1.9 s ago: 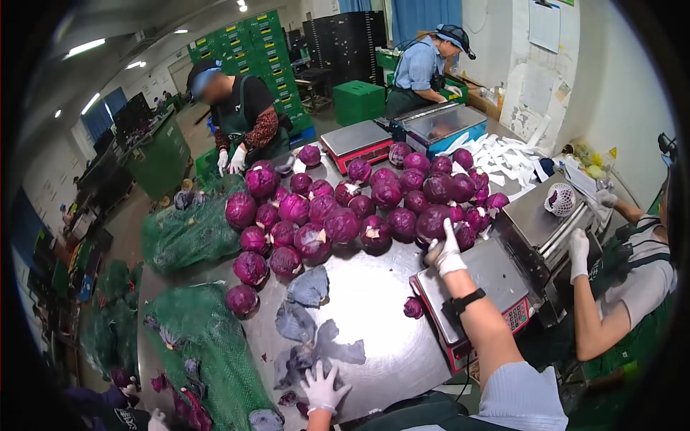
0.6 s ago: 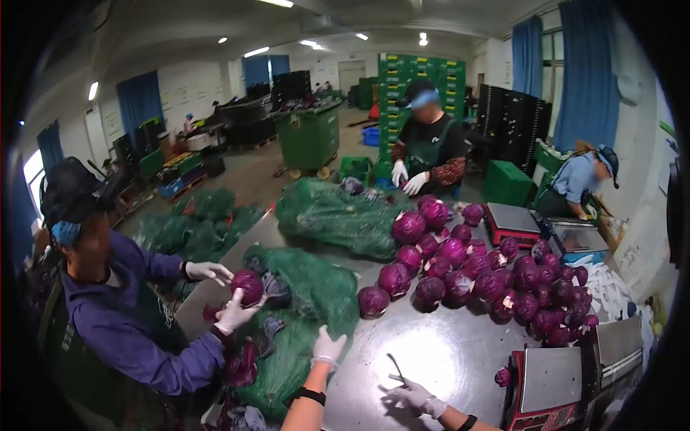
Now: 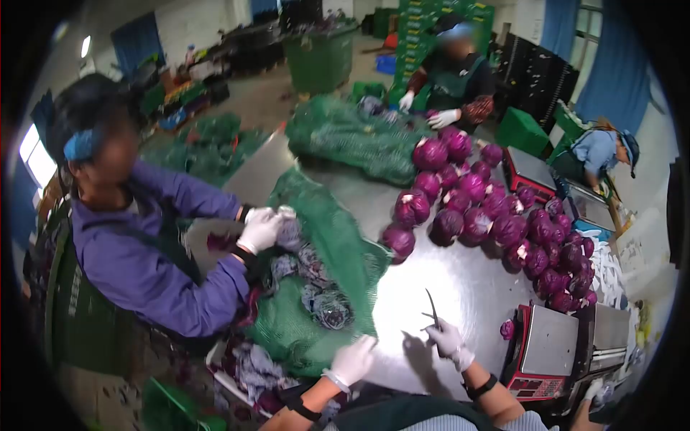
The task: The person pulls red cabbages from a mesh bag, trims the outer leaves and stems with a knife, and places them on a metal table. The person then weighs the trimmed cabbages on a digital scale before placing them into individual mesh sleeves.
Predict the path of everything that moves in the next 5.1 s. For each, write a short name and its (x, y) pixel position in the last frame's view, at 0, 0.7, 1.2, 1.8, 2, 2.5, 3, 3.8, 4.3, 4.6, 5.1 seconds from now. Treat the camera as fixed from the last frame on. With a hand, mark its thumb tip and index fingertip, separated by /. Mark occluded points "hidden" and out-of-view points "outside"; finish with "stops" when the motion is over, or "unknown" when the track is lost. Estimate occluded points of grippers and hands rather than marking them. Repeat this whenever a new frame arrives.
knife: (433, 312) (430, 302) (428, 294) (424, 309) (418, 315) (428, 344) (433, 329) (452, 350) (449, 347) (446, 344) (442, 375)
green mesh bag: (318, 275) (311, 294) (317, 283) (342, 295) stops
red cabbage: hidden (390, 298) (390, 298) (398, 339) (391, 342) (401, 350) (411, 353) (431, 367) (426, 373) stops
left hand: (369, 355)/(374, 344) (369, 380)/(367, 363) (335, 319)/(332, 320) (405, 355)/(387, 339) (395, 374)/(375, 351) (405, 371)/(401, 361) (411, 374)/(385, 352) (437, 379)/(438, 349) (435, 386)/(416, 355) (435, 383)/(404, 359) (433, 379)/(407, 355)
right hand: (429, 330)/(426, 321) (401, 293)/(404, 276) (417, 308)/(423, 298) (416, 321)/(413, 316) (415, 327)/(409, 317) (421, 357)/(419, 335) (430, 346)/(429, 335) (444, 371)/(445, 362) (473, 323)/(471, 315) (455, 360)/(454, 353) (450, 382)/(450, 380)

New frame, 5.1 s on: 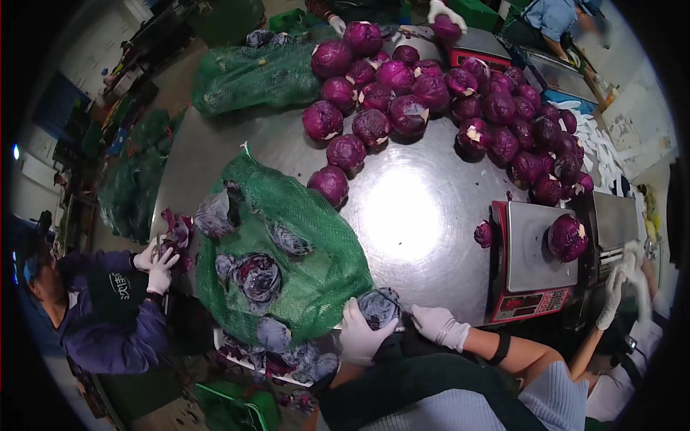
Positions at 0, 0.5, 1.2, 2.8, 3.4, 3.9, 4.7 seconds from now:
knife: (405, 311) (382, 284) hidden (389, 291) (386, 247) (357, 273) (369, 248)
red cabbage: (377, 310) (369, 301) (363, 292) (361, 299) (361, 302) (360, 300) (355, 304)
purple cabbage leaf trimmings: hidden hidden hidden hidden (382, 274) (373, 263) (366, 273)
left hand: (392, 320)/(352, 299) (374, 307)/(347, 285) (354, 319)/(337, 307) (364, 308)/(341, 285) (364, 310)/(337, 288) (367, 308)/(336, 288) (349, 315)/(335, 292)
right hand: (415, 319)/(417, 316) (397, 306)/(387, 283) (344, 341)/(336, 331) (390, 302)/(388, 280) (391, 257)/(388, 265) (372, 288)/(375, 282) (381, 259)/(387, 258)

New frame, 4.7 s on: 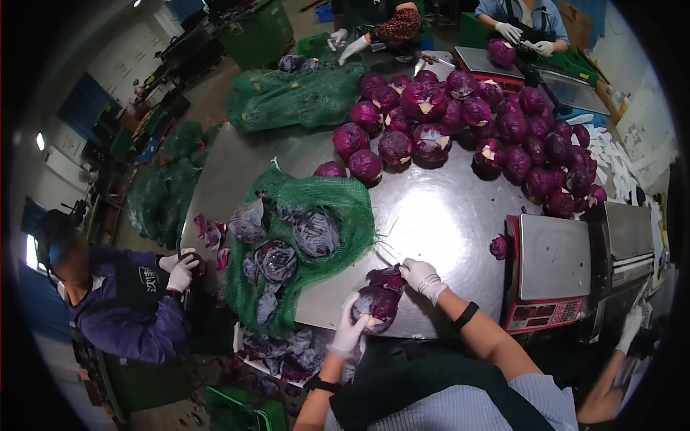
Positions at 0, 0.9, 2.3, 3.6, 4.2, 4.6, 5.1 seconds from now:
knife: (390, 258) (364, 301) (364, 313) (386, 299) (361, 279) (370, 322) (394, 284)
red cabbage: (374, 308) (362, 317) (366, 321) (373, 325) (345, 316) (317, 321) (370, 317)
purple cabbage leaf trimmings: (386, 279) (416, 258) stops
left hand: (369, 316)/(357, 294) (375, 313)/(349, 303) (371, 324)/(351, 307) (375, 339)/(358, 312) (353, 325)/(328, 306) (296, 324)/(307, 313) (340, 311)/(367, 300)
right hand: (401, 268)/(407, 267) (379, 313)/(378, 290) (384, 321)/(383, 291) (385, 312)/(387, 293) (365, 310)/(360, 271) (388, 339)/(389, 338) (397, 302)/(388, 295)

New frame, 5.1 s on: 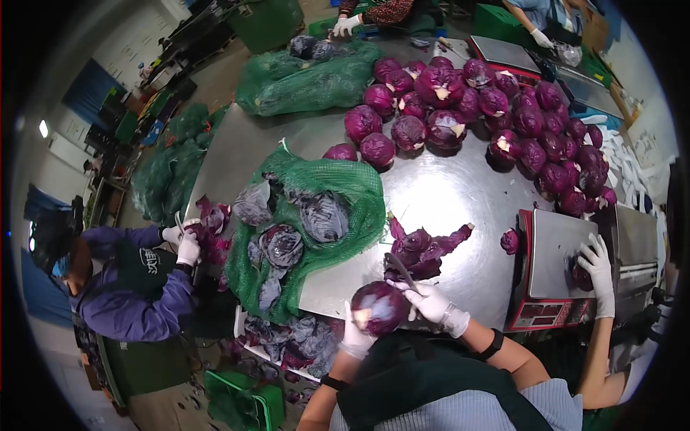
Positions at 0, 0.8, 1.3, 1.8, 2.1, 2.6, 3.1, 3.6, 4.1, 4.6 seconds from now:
knife: (404, 274) (410, 282) (405, 283) (400, 284) (415, 286) hidden hidden hidden (394, 297) (430, 280)
red cabbage: (377, 307) (394, 291) (394, 297) (388, 301) (393, 302) (389, 298) (378, 314) (371, 317) (366, 322) (377, 309)
left hand: (347, 299)/(375, 289) (407, 300)/(377, 274) (401, 307)/(378, 276) (397, 313)/(369, 287) (398, 320)/(377, 284) (393, 299)/(374, 280) (380, 328)/(359, 299) (366, 330)/(349, 303) (372, 327)/(347, 307) (342, 296)/(373, 287)
right hand: (407, 293)/(397, 285) (413, 298)/(415, 274) (443, 249)/(440, 246) (412, 293)/(416, 287) (408, 303)/(414, 287) (410, 275)/(417, 275) (407, 310)/(413, 297) (409, 303)/(411, 294) (394, 317)/(400, 303) (423, 291)/(428, 278)

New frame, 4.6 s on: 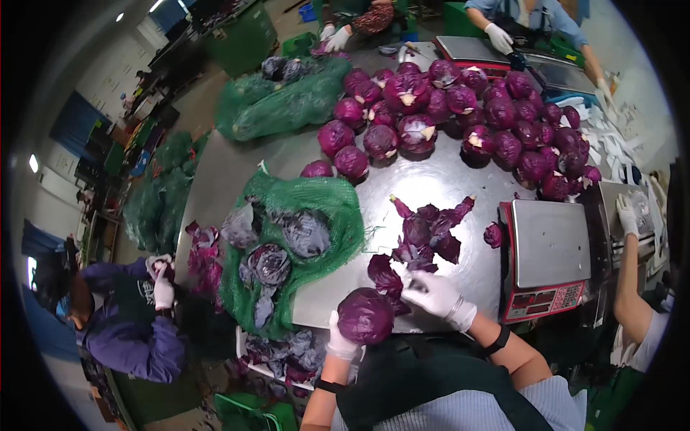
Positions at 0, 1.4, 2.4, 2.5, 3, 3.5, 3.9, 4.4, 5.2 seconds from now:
knife: (411, 283) (516, 166) (429, 248) (432, 245) (445, 234) (470, 205) (489, 179) (412, 289) hidden
red cabbage: (365, 316) (506, 148) stops
red cabbage: (268, 264) (268, 264) (263, 266) (261, 268) (280, 300) (384, 302) (381, 298) stops
red cabbage: hidden hidden (417, 225) (420, 231) (425, 223) (521, 126) (499, 115) stops
purple cabbage leaf trimmings: (428, 234) (389, 276) (294, 325) (294, 325) hidden hidden hidden hidden hidden
left hand: (329, 306)/(358, 296) (400, 306)/(396, 279) (265, 259)/(247, 260) (257, 266)/(247, 265) (256, 309)/(278, 291) (385, 310)/(364, 286) (388, 310)/(359, 281) (399, 317)/(362, 285) (395, 306)/(362, 279)
right hand: (404, 295)/(409, 281) (506, 161)/(504, 161) (423, 243)/(422, 229) (425, 229)/(439, 206) (444, 214)/(435, 226) (543, 122)/(528, 128) (484, 162)/(470, 169) (422, 309)/(418, 290) (415, 306)/(416, 303)

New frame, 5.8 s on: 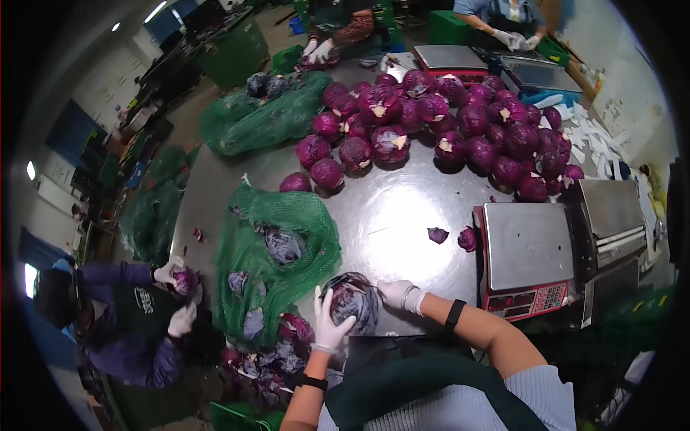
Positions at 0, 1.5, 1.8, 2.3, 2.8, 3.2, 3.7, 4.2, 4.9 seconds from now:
knife: hidden (325, 298) (328, 300) (333, 303) (327, 292) (344, 269) (347, 261) (351, 251) (424, 239)
red cabbage: (351, 302) (316, 310) (323, 303) (317, 309) (315, 308) (292, 304) (279, 306) (290, 286) (441, 181)
purple cabbage leaf trimmings: hidden hidden (275, 277) (267, 274) (267, 274) (267, 274) (267, 274) (267, 274) (341, 275)
left hand: (355, 318)/(329, 290) (337, 314)/(312, 297) (335, 307)/(312, 292) (325, 315)/(306, 302) (345, 322)/(315, 301) (298, 306)/(284, 296) (283, 311)/(273, 301) (269, 292)/(301, 277) (372, 330)/(363, 301)
right hand: (382, 294)/(380, 288) (340, 308)/(335, 288) (340, 281)/(339, 275) (347, 308)/(351, 299) (328, 301)/(338, 291) (351, 284)/(352, 278) (309, 303)/(317, 295) (346, 280)/(348, 258) (414, 235)/(418, 217)

